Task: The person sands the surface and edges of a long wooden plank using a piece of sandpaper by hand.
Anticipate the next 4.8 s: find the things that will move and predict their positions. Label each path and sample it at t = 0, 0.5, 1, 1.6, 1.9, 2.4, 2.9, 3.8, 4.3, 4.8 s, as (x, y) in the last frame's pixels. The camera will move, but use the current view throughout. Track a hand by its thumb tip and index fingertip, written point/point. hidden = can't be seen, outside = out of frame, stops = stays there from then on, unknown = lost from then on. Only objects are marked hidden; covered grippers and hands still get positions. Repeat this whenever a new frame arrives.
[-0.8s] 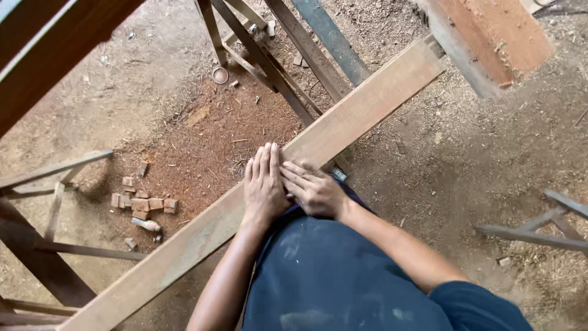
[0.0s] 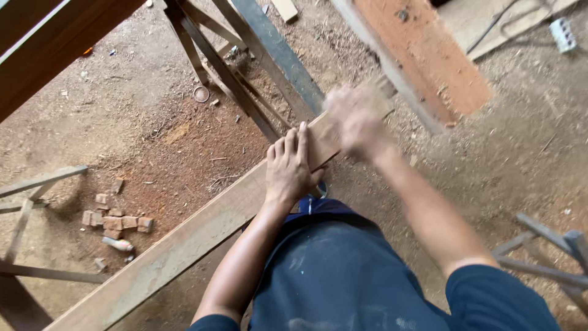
small dark piece of sandpaper: (344, 109) (357, 137) (312, 158) (261, 182) (246, 197) (204, 223) (161, 250) hidden hidden hidden
left hand: (325, 173)/(300, 126) (349, 168)/(322, 115) (258, 192)/(221, 174) (194, 229)/(164, 205) (173, 227)/(149, 204) (160, 224)/(149, 206) (137, 236)/(146, 226) (84, 268)/(51, 273) (76, 284)/(52, 286) (66, 301)/(54, 296)
right hand: (332, 120)/(337, 95) (343, 162)/(349, 125) (301, 154)/(299, 126) (240, 197)/(225, 170) (243, 205)/(224, 211) (190, 247)/(162, 223) (184, 276)/(151, 244) (133, 302)/(98, 285) (114, 307)/(78, 288) (121, 312)/(88, 308)

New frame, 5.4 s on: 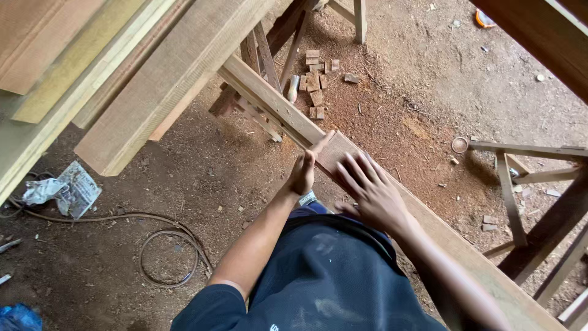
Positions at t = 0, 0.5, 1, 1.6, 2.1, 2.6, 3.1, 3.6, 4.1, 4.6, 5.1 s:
small dark piece of sandpaper: hidden hidden hidden hidden hidden (393, 187) (392, 200) (445, 242) (456, 278) (475, 279) (461, 270)
left hand: (306, 153)/(329, 130) (325, 149)/(329, 132) (358, 172)/(359, 145) (371, 174)/(371, 145) (420, 241)/(419, 207) (405, 227)/(391, 179) (401, 238)/(383, 188) (443, 280)/(446, 232) (441, 322)/(448, 273) (479, 328)/(463, 262) (466, 309)/(458, 257)
right hand: (334, 207)/(341, 164) (357, 230)/(373, 190) (355, 236)/(372, 189) (370, 239)/(388, 194) (402, 274)/(431, 236) (462, 292)/(493, 265) (434, 280)/(476, 245) (428, 281)/(467, 249) (431, 296)/(474, 267) (446, 287)/(489, 256) (441, 296)/(488, 264)

